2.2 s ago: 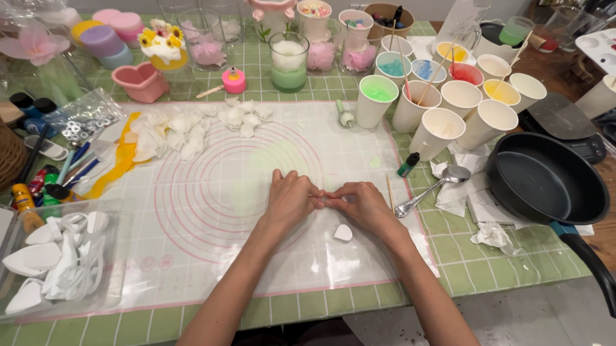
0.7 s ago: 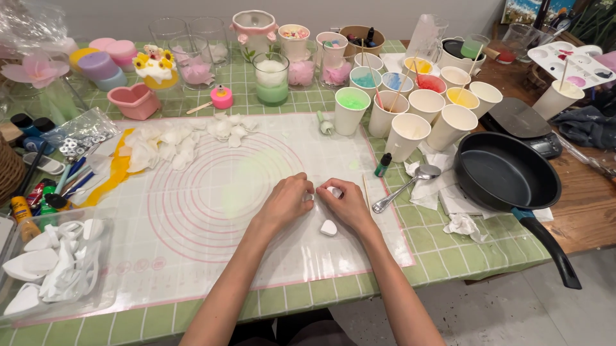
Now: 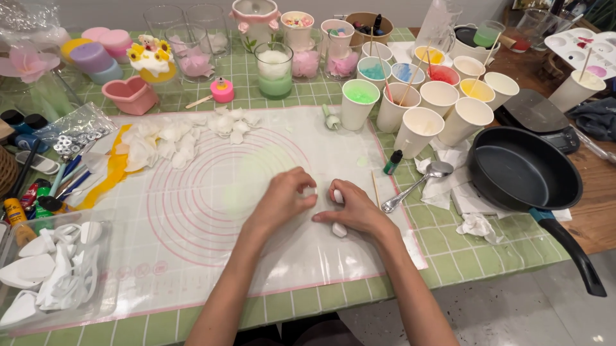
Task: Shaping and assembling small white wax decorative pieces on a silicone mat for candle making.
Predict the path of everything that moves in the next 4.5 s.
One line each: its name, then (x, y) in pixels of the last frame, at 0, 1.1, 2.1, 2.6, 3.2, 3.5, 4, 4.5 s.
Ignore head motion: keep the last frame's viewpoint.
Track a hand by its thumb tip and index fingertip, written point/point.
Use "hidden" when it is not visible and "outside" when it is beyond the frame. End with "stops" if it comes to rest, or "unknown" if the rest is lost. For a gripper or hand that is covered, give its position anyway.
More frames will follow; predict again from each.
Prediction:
white petal-shaped outline cutter: (309, 192) (315, 175) (312, 182) (316, 235) (318, 242) stops
white petal mold, concave half: (338, 196) (347, 189) (357, 183) (350, 184) (335, 181) (324, 176) (318, 180) (316, 181)
thin translucent wax petal: hidden hidden (331, 179) (326, 177) (306, 171) (312, 176) (316, 180) (316, 181)
left hand: (312, 199)/(312, 189) (316, 173)/(318, 174) (308, 177)/(310, 171) (313, 222)/(320, 220) (302, 171)/(304, 171) (308, 179)/(309, 179) (314, 180)/(311, 179) (312, 178)/(307, 176)
right hand: (317, 222)/(338, 201) (324, 182)/(323, 173) (336, 173)/(332, 174) (328, 179)/(326, 181) (345, 167)/(321, 165) (331, 174)/(316, 168) (328, 175)/(311, 171) (322, 179)/(308, 171)

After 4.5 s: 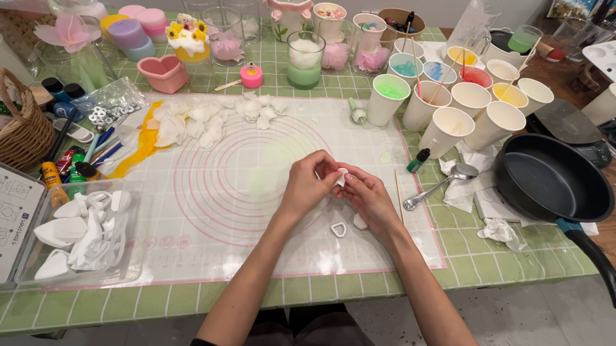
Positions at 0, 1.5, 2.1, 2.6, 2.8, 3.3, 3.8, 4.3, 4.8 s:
white petal mold, concave half: (342, 177) (353, 171) (358, 171) (356, 177) (357, 177) (356, 177) (355, 171) (361, 169) (361, 172)
white petal mold, convex half: (359, 221) (348, 170) (354, 170) (356, 173) (357, 173) (356, 173) (354, 167) (357, 166) (346, 159)
thin translucent wax petal: (342, 176) hidden hidden hidden hidden hidden hidden hidden (361, 172)
left hand: (338, 173)/(334, 170) (355, 182)/(347, 164) (355, 187)/(355, 164) (358, 181)/(359, 168) (359, 180)/(358, 169) (358, 180)/(357, 172) (356, 176)/(357, 162) (354, 173)/(356, 160) (351, 168)/(352, 155)
right hand: (348, 175)/(334, 166) (366, 171)/(352, 160) (361, 173)/(354, 157) (356, 179)/(351, 169) (357, 177)/(351, 170) (356, 178)/(350, 169) (358, 173)/(351, 160) (365, 172)/(357, 156) (374, 170)/(360, 162)

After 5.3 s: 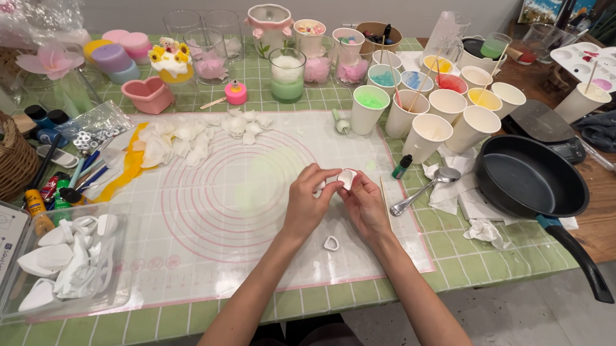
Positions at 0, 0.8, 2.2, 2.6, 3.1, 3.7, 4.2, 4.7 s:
white petal mold, concave half: (347, 179) (355, 196) (353, 198) (354, 198) (353, 199) (356, 198) (355, 181) (356, 181)
white petal mold, convex half: (320, 188) (303, 178) (307, 183) (308, 182) (308, 182) (305, 181) hidden hidden
thin translucent wax petal: (346, 178) (327, 174) (330, 178) (330, 178) (329, 178) (330, 178) (285, 137) hidden
left hand: (341, 184)/(338, 171) (322, 172)/(318, 173) (328, 180)/(322, 183) (328, 180)/(323, 182) (328, 181)/(322, 183) (325, 178)/(321, 179) (281, 136)/(279, 134) (289, 127)/(284, 117)
right hand: (359, 174)/(345, 173) (336, 190)/(341, 178) (336, 188)/(339, 182) (335, 185)/(338, 179) (335, 186)/(335, 180) (337, 186)/(339, 179) (363, 174)/(353, 165) (359, 181)/(352, 168)

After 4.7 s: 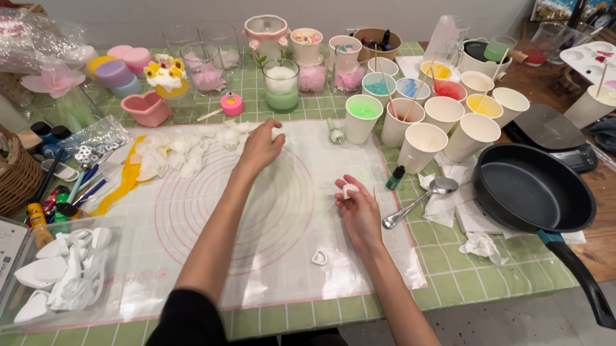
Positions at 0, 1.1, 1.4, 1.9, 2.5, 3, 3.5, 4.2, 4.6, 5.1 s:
white petal-shaped outline cutter: (320, 258) (309, 193) (314, 195) (323, 197) (324, 197) (324, 200) (323, 199) (321, 198) (314, 175) (324, 186)
white petal mold, concave half: (349, 190) (358, 192) (360, 190) (349, 202) hidden hidden (346, 207) hidden hidden (343, 202)
left hand: (282, 136)/(278, 126) (312, 201)/(311, 189) (322, 200)/(321, 191) (320, 196)/(320, 187) (321, 203)/(320, 194) (319, 202)/(320, 198) (318, 194)/(315, 189) (323, 203)/(318, 194) (312, 175)/(306, 165) (315, 184)/(321, 187)
right hand: (352, 191)/(345, 177) (356, 187)/(349, 182) (351, 185)/(346, 186) (334, 201)/(333, 190) (331, 204)/(336, 211) (334, 208)/(331, 211) (340, 210)/(331, 188) (338, 211)/(335, 196) (340, 201)/(335, 179) (324, 196)/(324, 177)

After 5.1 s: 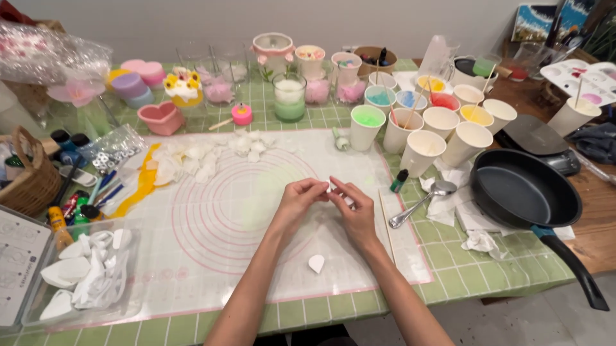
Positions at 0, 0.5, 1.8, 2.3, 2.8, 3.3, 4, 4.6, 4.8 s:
white petal-shaped outline cutter: (330, 186) (330, 186) (317, 181) (333, 234) stops
white petal mold, concave half: (348, 201) (347, 201) (349, 204) (348, 203) (335, 192) (330, 194) (328, 194) (332, 190) (336, 187)
thin translucent wax petal: hidden hidden (341, 183) (337, 182) (331, 191) (328, 193) (328, 193) (332, 189) (336, 186)
left hand: (321, 185)/(327, 188) (324, 188)/(329, 190) (313, 180)/(320, 177) (330, 194)/(329, 191) (324, 191)/(324, 191) (327, 192)/(321, 192) (322, 191)/(320, 189) (313, 193)/(316, 187) (308, 271)/(315, 255)
right hand: (330, 197)/(330, 178) (328, 194)/(330, 180) (345, 184)/(339, 185) (346, 184)/(336, 182) (345, 186)/(337, 179) (338, 189)/(324, 184) (333, 195)/(323, 184) (339, 192)/(331, 178) (346, 185)/(335, 175)

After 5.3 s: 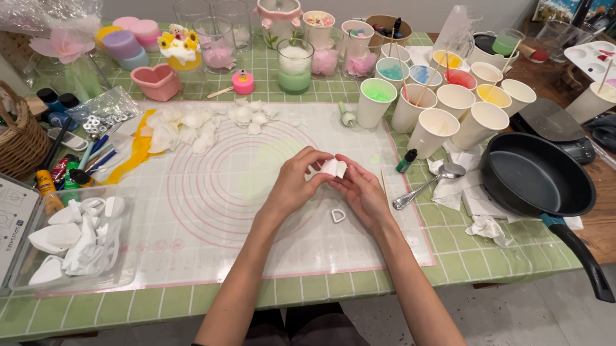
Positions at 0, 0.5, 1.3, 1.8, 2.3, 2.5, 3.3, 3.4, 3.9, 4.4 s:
white petal mold, concave half: (341, 169) (338, 173) (343, 175) (343, 176) (343, 175) (343, 172) (344, 166) (344, 167) (349, 169) (357, 177)
white petal mold, convex half: (329, 167) (332, 172) (341, 172) (342, 173) (342, 172) (342, 169) (340, 164) (328, 155) (317, 176) (306, 166)
thin translucent wax petal: (341, 168) hidden hidden hidden hidden hidden hidden (343, 167) (344, 169) (328, 162)
left hand: (332, 179)/(333, 160) (332, 182)/(340, 162) (346, 179)/(347, 166) (347, 179)/(347, 167) (349, 179)/(348, 167) (347, 176)/(347, 163) (343, 173)/(341, 155) (332, 161)/(332, 149) (341, 171)/(342, 162) (322, 161)/(319, 163)
right hand: (353, 166)/(336, 158) (352, 166)/(334, 158) (342, 176)/(336, 167) (343, 176)/(337, 167) (343, 176)/(337, 168) (344, 175)/(337, 163) (350, 169)/(344, 154) (354, 167)/(343, 158) (353, 170)/(347, 164) (357, 171)/(355, 168)

